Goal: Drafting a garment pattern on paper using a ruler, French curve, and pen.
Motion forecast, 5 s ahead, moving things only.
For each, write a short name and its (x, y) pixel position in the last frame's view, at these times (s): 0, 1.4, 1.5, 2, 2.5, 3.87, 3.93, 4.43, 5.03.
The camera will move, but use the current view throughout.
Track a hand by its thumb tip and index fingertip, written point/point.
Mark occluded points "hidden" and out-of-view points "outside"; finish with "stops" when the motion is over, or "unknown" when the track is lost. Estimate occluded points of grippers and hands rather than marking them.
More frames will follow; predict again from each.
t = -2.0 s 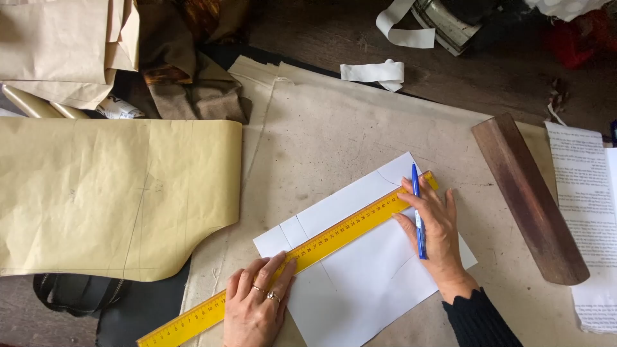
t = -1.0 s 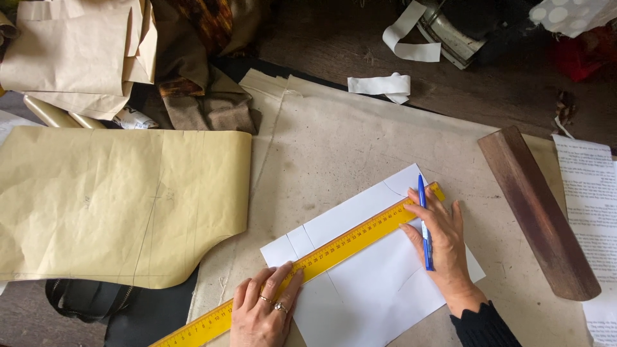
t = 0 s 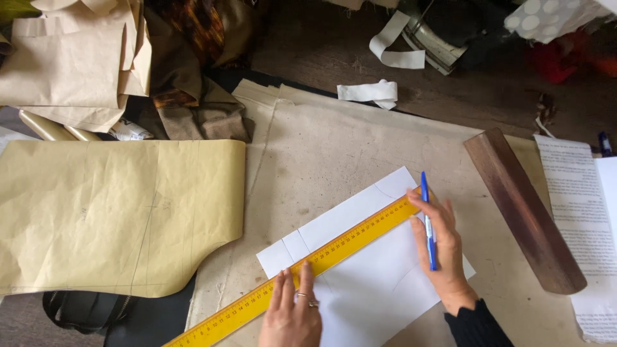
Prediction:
yellow ruler: (293, 277) (296, 275) (296, 275) (295, 277) (334, 309) (415, 294) (415, 294) (393, 283) (160, 199)
blue pen: (429, 222) (398, 191) (400, 191) (399, 235) (391, 305) (459, 304) (459, 305) (450, 314) (451, 305)
left hand: (316, 296)/(306, 283) (338, 297)/(341, 263) (338, 297)/(341, 263) (297, 291)/(287, 267) (310, 299)/(307, 293) (323, 300)/(324, 268) (324, 300)/(324, 268) (337, 300)/(335, 280) (115, 263)/(145, 261)
right hand: (410, 222)/(410, 202) (382, 199)/(382, 207) (385, 197)/(384, 206) (383, 242)/(370, 223) (375, 319)/(367, 289) (433, 319)/(438, 284) (433, 318)/(439, 284) (414, 323)/(428, 291) (432, 295)/(421, 273)

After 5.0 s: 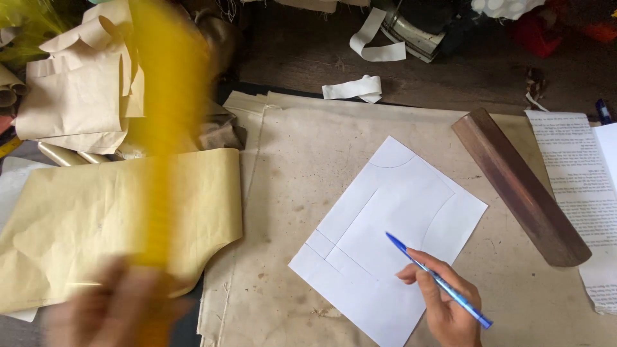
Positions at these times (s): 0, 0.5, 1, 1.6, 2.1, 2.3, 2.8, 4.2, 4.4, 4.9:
yellow ruler: (159, 207) (228, 319) (232, 317) (233, 317) (234, 317) (234, 318) (234, 319) (234, 320) (234, 320) (225, 311)
blue pen: (439, 280) (404, 261) (359, 245) (364, 245) (364, 246) (357, 251) stops
left hand: (123, 268)/(151, 265) (234, 306)/(230, 315) (243, 299)/(236, 310) (243, 301)/(237, 310) (242, 301)/(237, 312) (244, 301)/(238, 310) (244, 302)/(237, 311) (243, 304)/(237, 313) (244, 304)/(237, 312) (227, 297)/(227, 306)
right hand: (420, 273)/(409, 254) (379, 254)/(377, 243) (340, 239)/(334, 229) (341, 239)/(337, 230) (340, 240)/(337, 232) (336, 244)/(332, 238) stops

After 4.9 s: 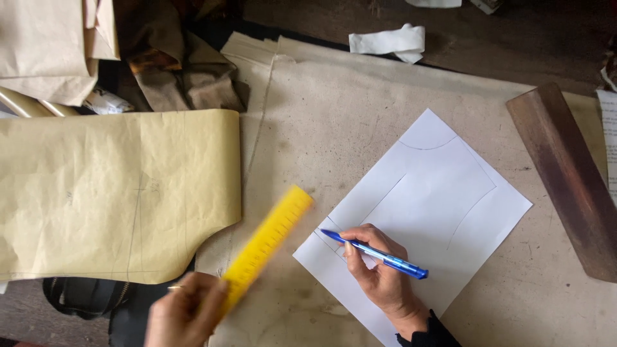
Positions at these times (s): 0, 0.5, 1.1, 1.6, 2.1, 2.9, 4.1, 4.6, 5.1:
yellow ruler: (218, 303) (106, 271) (476, 319) (471, 297) (470, 293) (473, 283) (471, 280) stops
blue pen: (374, 254) (384, 315) (510, 327) (503, 316) (503, 313) (508, 307) (509, 305) (509, 301) (524, 296)
left hand: (220, 287)/(220, 296) (154, 226)/(99, 237) (330, 288)/(330, 257) (334, 284)/(339, 253) stops
right hand: (350, 246)/(343, 239) (336, 342)/(350, 286) (477, 334)/(485, 299) (465, 314)/(488, 284) (464, 309)/(490, 281) (470, 301)/(496, 275) (471, 297)/(497, 271) (471, 294)/(498, 268) (485, 288)/(517, 267)

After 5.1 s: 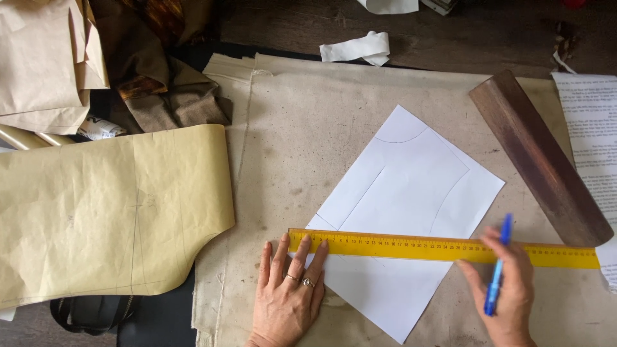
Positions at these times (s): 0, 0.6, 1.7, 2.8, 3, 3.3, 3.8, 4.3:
blue pen: (498, 264) (509, 260) (503, 262) (352, 226) (343, 226) (372, 226) (484, 250) (470, 258)
left hand: (323, 276)/(325, 245) (321, 275)/(324, 244) (321, 275)/(325, 242) (347, 291)/(337, 241) (346, 292)/(336, 239) (346, 290)/(337, 244) (309, 256)/(291, 234) (305, 246)/(288, 234)
right hand: (464, 262)/(489, 238) (471, 269)/(491, 235) (474, 252)/(481, 233) (329, 232)/(323, 228) (319, 232)/(313, 229) (348, 231)/(344, 232) (454, 264)/(448, 230) (437, 272)/(450, 237)

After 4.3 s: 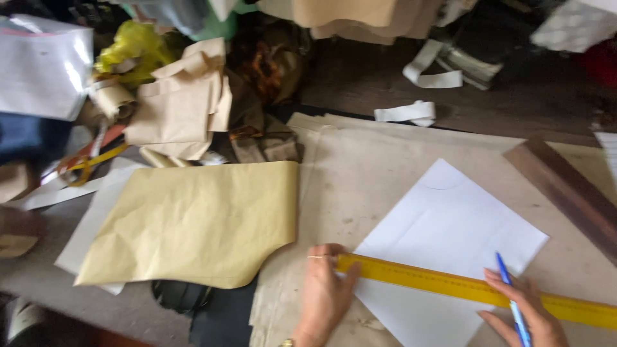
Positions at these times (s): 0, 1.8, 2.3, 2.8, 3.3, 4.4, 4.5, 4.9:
yellow ruler: (482, 292) (515, 275) (455, 285) (255, 223) (331, 280) (335, 273) stops
blue pen: (513, 302) (557, 315) (490, 309) (474, 330) (547, 272) (510, 248) stops
white pattern paper sheet: (443, 258) hidden (514, 309) stops
right hand: (479, 315)/(491, 278) (530, 306)/(534, 296) (461, 308)/(465, 280) (463, 330)/(456, 300) (527, 260)/(514, 247) (486, 241)/(479, 233) stops

